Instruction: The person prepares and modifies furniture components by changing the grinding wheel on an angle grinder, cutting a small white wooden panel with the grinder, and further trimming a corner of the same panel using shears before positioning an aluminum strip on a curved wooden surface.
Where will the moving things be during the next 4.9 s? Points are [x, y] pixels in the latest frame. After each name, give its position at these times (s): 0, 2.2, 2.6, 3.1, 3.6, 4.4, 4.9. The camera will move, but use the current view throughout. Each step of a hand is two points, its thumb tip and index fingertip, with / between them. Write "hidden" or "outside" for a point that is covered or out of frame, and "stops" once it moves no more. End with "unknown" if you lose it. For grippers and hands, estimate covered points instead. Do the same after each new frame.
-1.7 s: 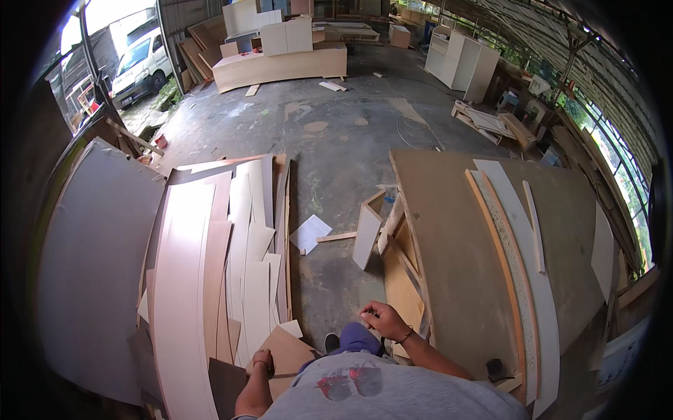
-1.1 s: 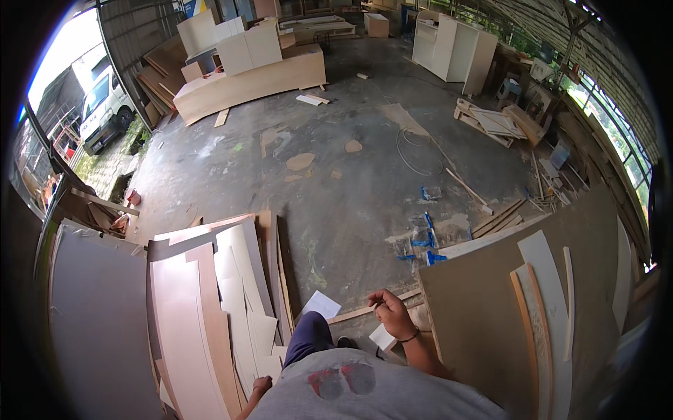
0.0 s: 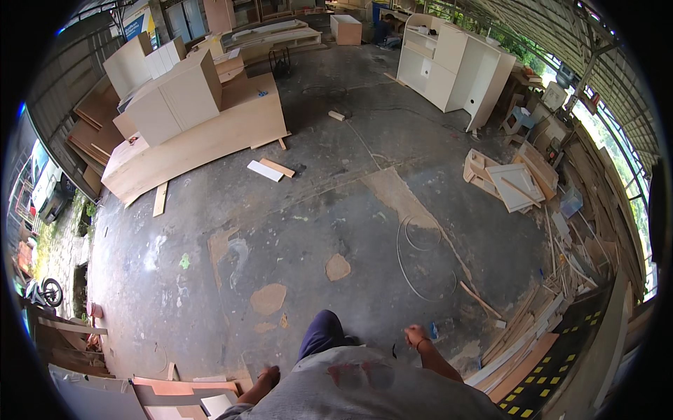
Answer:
left hand: [280, 372]/[276, 372] [331, 87]/[329, 90] [324, 59]/[323, 62] [323, 52]/[322, 54] [318, 48]/[318, 50] [312, 34]/[311, 35] [312, 18]/[312, 19]
right hand: [404, 329]/[405, 332] [384, 67]/[385, 69] [373, 62]/[374, 64] [366, 53]/[368, 55] [353, 37]/[354, 38] [340, 20]/[340, 21] [336, 27]/[337, 29]

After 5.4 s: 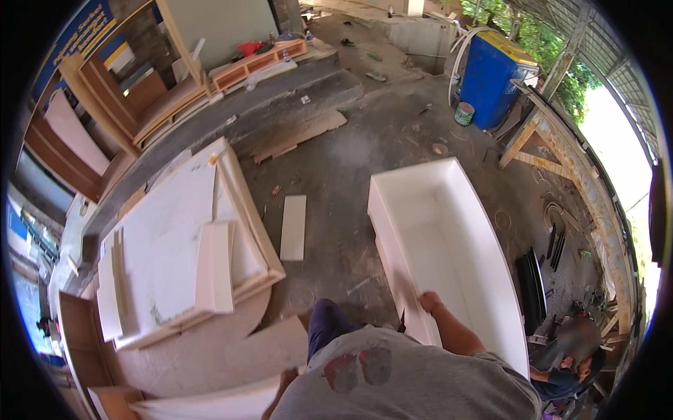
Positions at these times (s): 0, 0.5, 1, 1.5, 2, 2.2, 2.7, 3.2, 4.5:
left hand: [297, 369]/[294, 373] [260, 208]/[258, 214] [298, 157]/[297, 159] [328, 91]/[327, 93] [348, 75]/[346, 78] [340, 78]/[340, 79] [358, 18]/[360, 21] outside/[356, 1] [329, 14]/[330, 14]
right hand: [415, 300]/[418, 303] [388, 238]/[390, 242] [400, 133]/[401, 138] [412, 107]/[415, 111] [412, 74]/[414, 76] [406, 46]/[406, 48] [371, 17]/[370, 17] outside [312, 23]/[310, 21]

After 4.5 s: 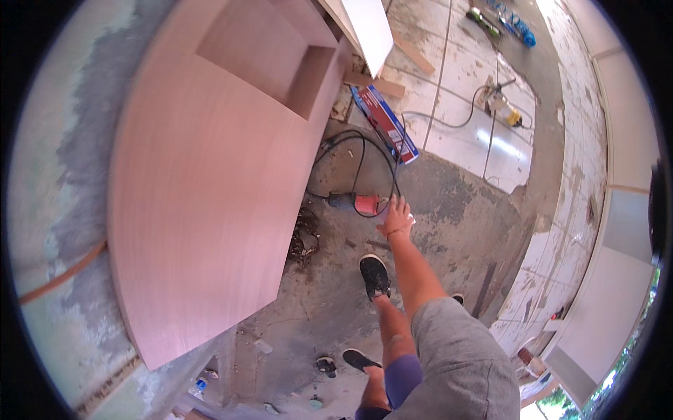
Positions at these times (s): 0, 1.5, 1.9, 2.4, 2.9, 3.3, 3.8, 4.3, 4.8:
red and black angle grinder: [361, 204] outside outside outside outside outside outside outside outside
left hand: [325, 384]/[327, 385] outside outside outside outside outside outside outside outside

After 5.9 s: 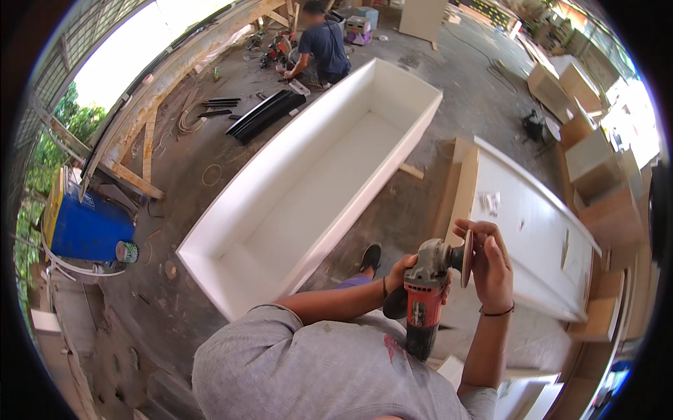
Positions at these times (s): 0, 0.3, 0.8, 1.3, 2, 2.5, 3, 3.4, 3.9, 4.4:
red and black angle grinder: [424, 302] [467, 196] [485, 98] [490, 57] [480, 42] [499, 39] [504, 31] [508, 32] [515, 33] [508, 25]
round black sanding pad: [464, 257] [491, 145] [489, 75] [490, 41] [482, 25] [505, 26] [509, 23] [513, 26] [518, 26] [513, 21]
left hand: [412, 255]/[451, 273] [444, 156]/[481, 176] [462, 75]/[487, 89] [470, 49]/[490, 61] [463, 30]/[481, 38] [489, 30]/[502, 37] [496, 25]/[508, 31] [500, 26]/[511, 32] [509, 27]/[517, 33] [501, 20]/[508, 24]
right hand: [486, 242]/[469, 225] [486, 140]/[488, 123] [500, 72]/[490, 65] [486, 38]/[485, 38] [484, 26]/[480, 23] [502, 22]/[502, 23] [505, 19]/[506, 21] [512, 24]/[512, 24] [516, 24]/[516, 24] [511, 19]/[511, 20]

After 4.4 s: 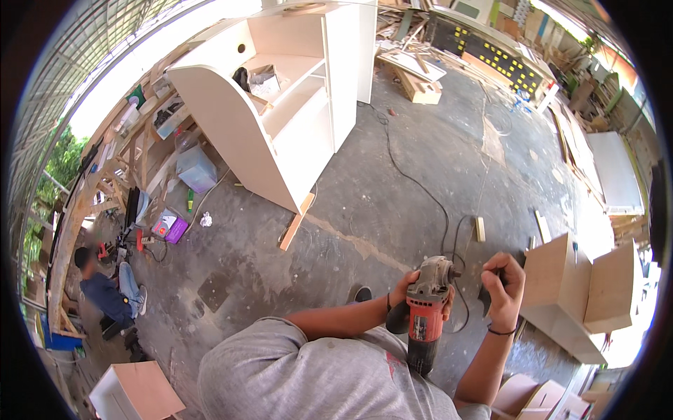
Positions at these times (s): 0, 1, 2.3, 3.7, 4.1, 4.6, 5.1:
red and black angle grinder: [426, 317] [358, 114] [309, 83] [305, 72] [308, 71] [313, 87] [314, 87]
round black sanding pad: [490, 289] [380, 111] [295, 69] stops
gray cutting disc with orange and blue label: hidden hidden hidden [284, 45] [282, 60] stops
left hand: [414, 270]/[452, 288] [320, 114]/[350, 102] [279, 98]/[294, 80] [274, 85]/[290, 69] [275, 84]/[288, 66] [275, 100]/[281, 86] [274, 100]/[278, 81]
right hand: [482, 274]/[484, 271] [372, 96]/[367, 95] [297, 63]/[293, 60] [293, 36]/[296, 40] [285, 50]/[280, 53] [297, 58]/[294, 52] [298, 58]/[291, 54]

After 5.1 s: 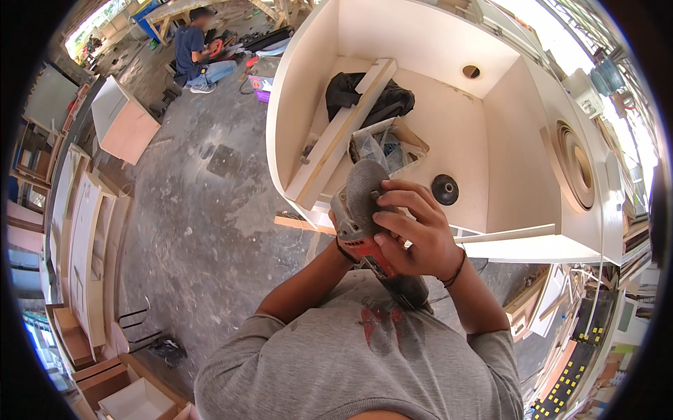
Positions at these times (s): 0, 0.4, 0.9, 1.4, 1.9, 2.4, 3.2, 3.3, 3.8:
red and black angle grinder: [376, 257] [373, 260] [374, 262] [376, 260] [368, 260] [377, 261] [357, 309] [342, 318] [265, 385]
gray cutting disc with orange and blue label: [369, 195] [356, 198] [347, 200] [346, 202] [347, 205] [362, 211] [317, 276] [302, 289] [222, 374]
left hand: [333, 197]/[378, 184] [335, 201]/[375, 186] [336, 201]/[364, 184] [355, 197]/[372, 182] [314, 215]/[373, 215] [316, 226]/[374, 212] [322, 291]/[336, 266] [299, 323]/[326, 280] [234, 391]/[237, 373]
right hand: [385, 235]/[382, 222] [373, 238]/[365, 226] [352, 240]/[345, 217] [352, 223]/[349, 184] [405, 184]/[401, 171] [403, 204]/[401, 225] [361, 251]/[346, 265] [344, 259]/[334, 269] [275, 310]/[262, 297]

